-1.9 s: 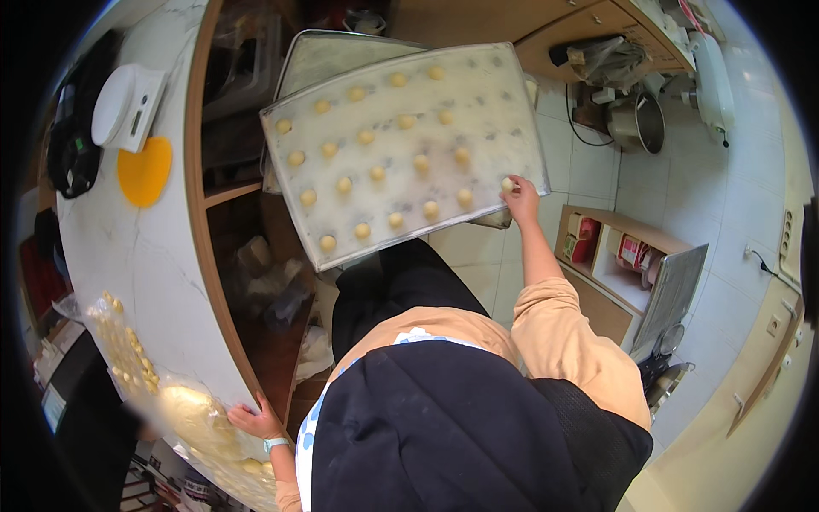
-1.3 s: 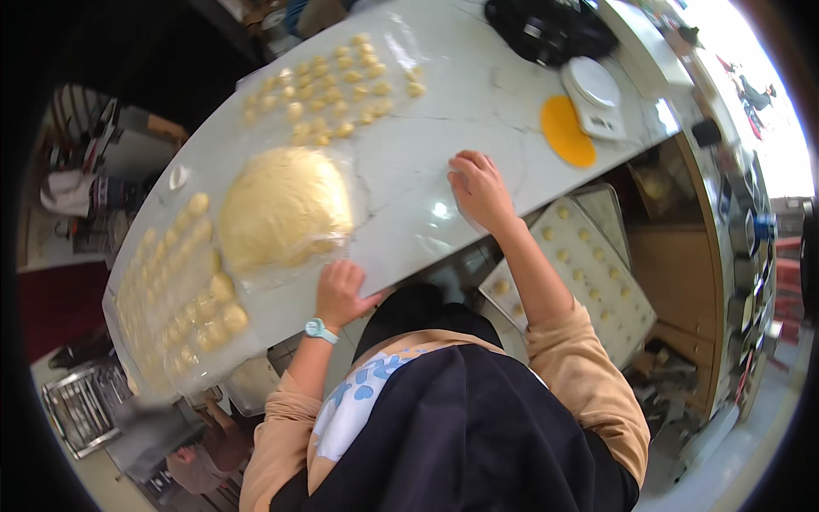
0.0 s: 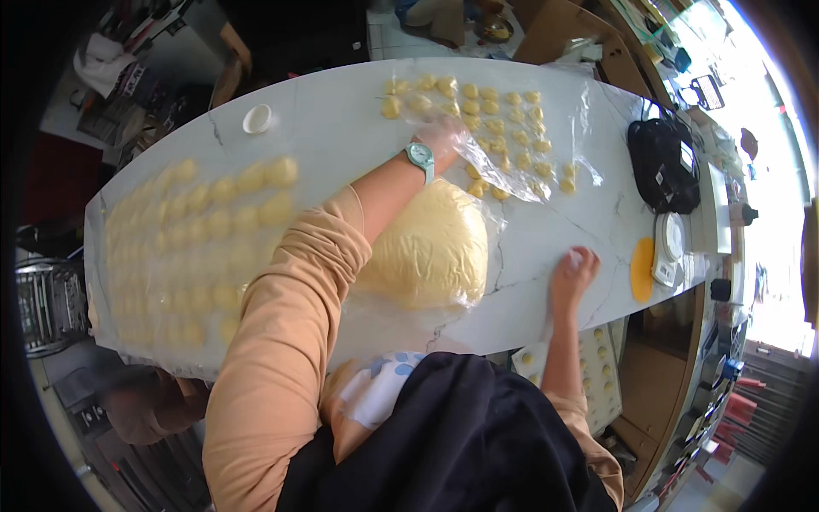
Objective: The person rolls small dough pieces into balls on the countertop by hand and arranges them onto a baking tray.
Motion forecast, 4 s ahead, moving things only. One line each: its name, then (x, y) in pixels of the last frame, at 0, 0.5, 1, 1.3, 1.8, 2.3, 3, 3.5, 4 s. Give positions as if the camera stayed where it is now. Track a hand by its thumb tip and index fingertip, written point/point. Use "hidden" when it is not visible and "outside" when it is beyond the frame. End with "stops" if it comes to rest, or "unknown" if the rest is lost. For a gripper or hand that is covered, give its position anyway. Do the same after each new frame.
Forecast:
small dough ball: (573, 260) (562, 272) (562, 303) (577, 253) (562, 272) (569, 287) (591, 241) (562, 264) (576, 272)
small dough ball: hidden hidden hidden hidden hidden hidden (529, 140) (553, 221) (557, 223)
clear plastic sheet: (502, 131) (497, 132) (497, 132) (499, 133) (477, 131) (481, 133) (501, 130) stops
left hand: (456, 143)/(454, 136) (498, 213)/(502, 207) (501, 280)/(513, 271) (483, 212)/(505, 200) (382, 129)/(360, 109) (398, 106)/(390, 89) (490, 172)/(516, 142) (518, 233)/(548, 223) (539, 321)/(560, 297)
right hand: (562, 263)/(566, 258) (562, 265)/(565, 266) (559, 287)/(563, 287) (569, 254)/(574, 254) (565, 257)/(569, 259) (564, 269)/(567, 267) (583, 239)/(586, 237) (554, 255)/(564, 250) (584, 263)/(592, 258)

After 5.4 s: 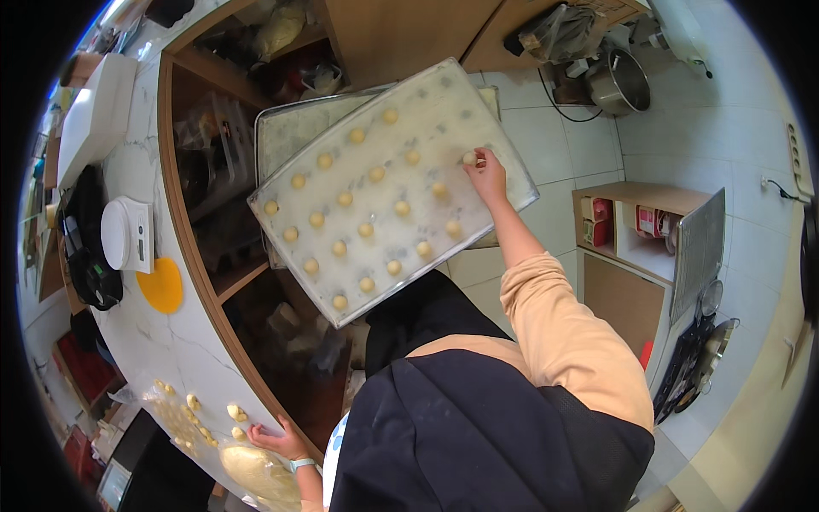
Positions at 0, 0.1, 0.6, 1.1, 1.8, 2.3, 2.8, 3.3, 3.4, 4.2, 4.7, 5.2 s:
small dough ball: (237, 412) (237, 412) (237, 412) (215, 390) (199, 373) (234, 378) (223, 381) (203, 374) (234, 393) (446, 123) hidden hidden
left hand: (277, 416)/(259, 424) (278, 416)/(259, 424) (284, 400)/(262, 421) (310, 422)/(282, 437) (309, 424)/(278, 437) (309, 426)/(277, 439) (310, 424)/(276, 438) (310, 424)/(278, 437) (312, 425)/(280, 438) (305, 437)/(281, 446) (309, 433)/(281, 444) (309, 426)/(288, 440)
right hand: (465, 168)/(475, 150) (465, 168)/(475, 148) (234, 377)/(228, 376) (217, 382)/(213, 381) (206, 367)/(204, 368) (229, 376)/(227, 375) (229, 371)/(200, 372) (215, 373)/(208, 374) (231, 388)/(220, 387) (438, 133)/(443, 118) (319, 170)/(322, 168) (248, 421)/(240, 419)

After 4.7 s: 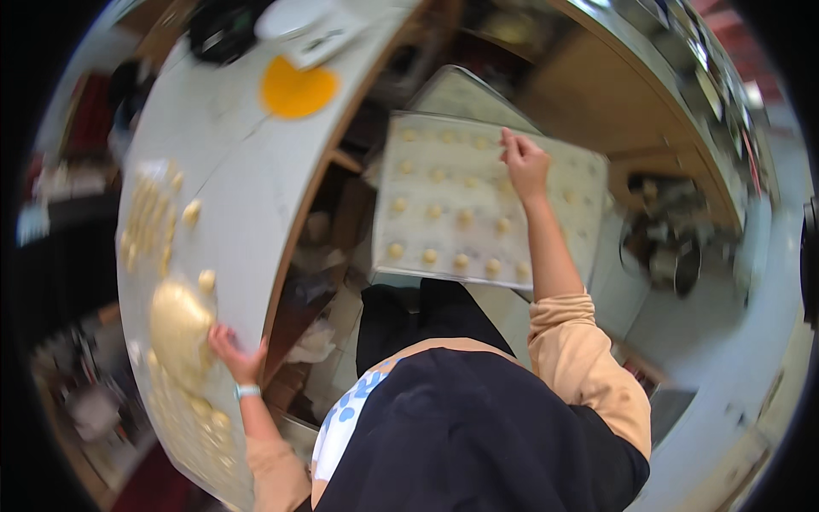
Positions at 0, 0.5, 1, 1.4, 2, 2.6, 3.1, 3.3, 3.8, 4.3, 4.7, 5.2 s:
small dough ball: (207, 280) (216, 273) (263, 216) (254, 201) (265, 237) (254, 231) (583, 188) (577, 168) (516, 110) (231, 237) (234, 237) (264, 230)
left hand: (262, 336)/(226, 323) (276, 329)/(242, 325) (276, 327)/(243, 322) (274, 322)/(241, 318) (277, 327)/(242, 322) (271, 325)/(237, 321) (252, 334)/(222, 328) (247, 336)/(216, 332) (259, 335)/(227, 325) (272, 323)/(241, 327) stops
right hand: (499, 149)/(498, 149) (227, 275)/(220, 266) (257, 218)/(256, 215) (252, 207)/(250, 204) (254, 234)/(253, 229) (267, 243)/(251, 215) (567, 184)/(577, 181) (572, 168)/(584, 164) (516, 120)/(525, 105) (247, 233)/(220, 214) (242, 244)/(216, 218) (254, 239)/(253, 236)

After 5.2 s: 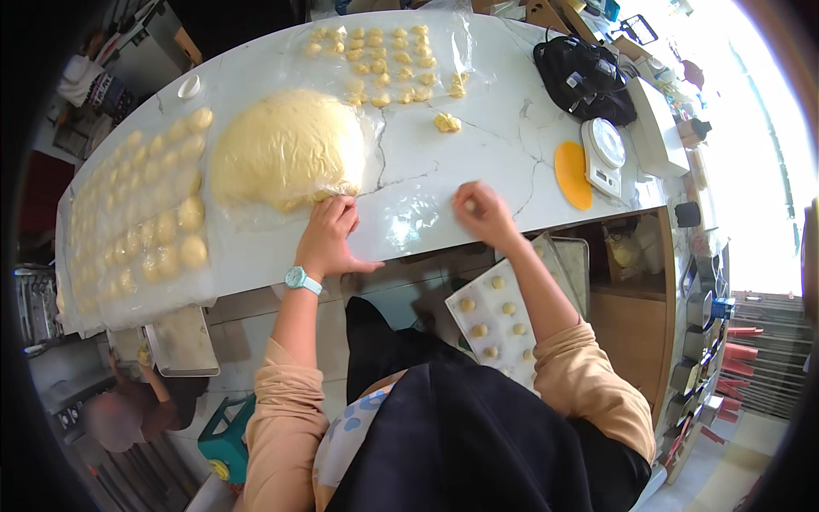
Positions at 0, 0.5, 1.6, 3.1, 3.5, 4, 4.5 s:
small dough ball: (468, 205) (476, 166) (580, 359) hidden hidden hidden hidden
small dough ball: (447, 123) (447, 123) (447, 123) (469, 155) (457, 152) (437, 201) (447, 209)
left hand: (375, 258)/(349, 226) (379, 261)/(354, 232) (325, 236)/(306, 198) (385, 259)/(362, 225) (386, 261)/(363, 229) (379, 260)/(354, 231) (380, 259)/(355, 229)
right hand: (454, 199)/(455, 195) (465, 169)/(468, 165) (577, 357)/(583, 362) (456, 154)/(457, 151) (448, 156)/(454, 156) (434, 195)/(434, 181) (444, 202)/(447, 191)

